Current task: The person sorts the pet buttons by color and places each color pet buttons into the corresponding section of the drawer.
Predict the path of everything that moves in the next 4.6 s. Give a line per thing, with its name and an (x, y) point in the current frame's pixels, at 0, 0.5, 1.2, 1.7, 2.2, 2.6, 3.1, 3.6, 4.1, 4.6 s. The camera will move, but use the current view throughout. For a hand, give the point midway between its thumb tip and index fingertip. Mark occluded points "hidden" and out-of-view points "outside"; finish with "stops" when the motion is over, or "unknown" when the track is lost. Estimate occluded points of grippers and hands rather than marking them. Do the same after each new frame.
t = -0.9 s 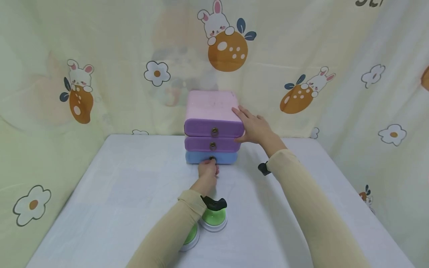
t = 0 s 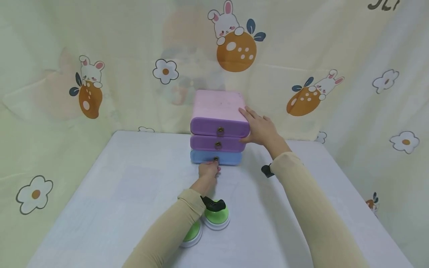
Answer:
blue drawer: (217, 157) (217, 161) (218, 165) stops
green pet button: (192, 232) (192, 232) (192, 232) (192, 232) (192, 232) (192, 232) (188, 225) (188, 225) (191, 191) (205, 154)
left hand: (224, 162) (226, 170) (227, 177) (226, 182) (212, 179) (203, 223) (202, 226) (201, 226) (204, 193) (215, 157)

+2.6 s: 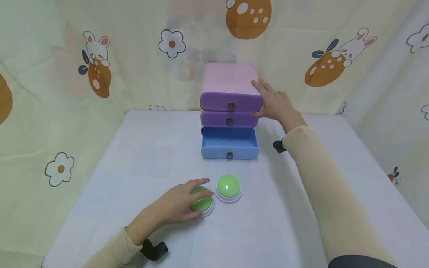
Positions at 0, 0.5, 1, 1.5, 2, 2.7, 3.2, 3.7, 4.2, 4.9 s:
green pet button: (201, 201) (200, 202) (201, 201) (204, 170) (216, 133) (221, 138) (222, 142) (221, 144) (217, 144) (217, 144)
left hand: (216, 200) (214, 203) (214, 202) (216, 172) (226, 136) (232, 137) (232, 141) (231, 139) (244, 193) (245, 194)

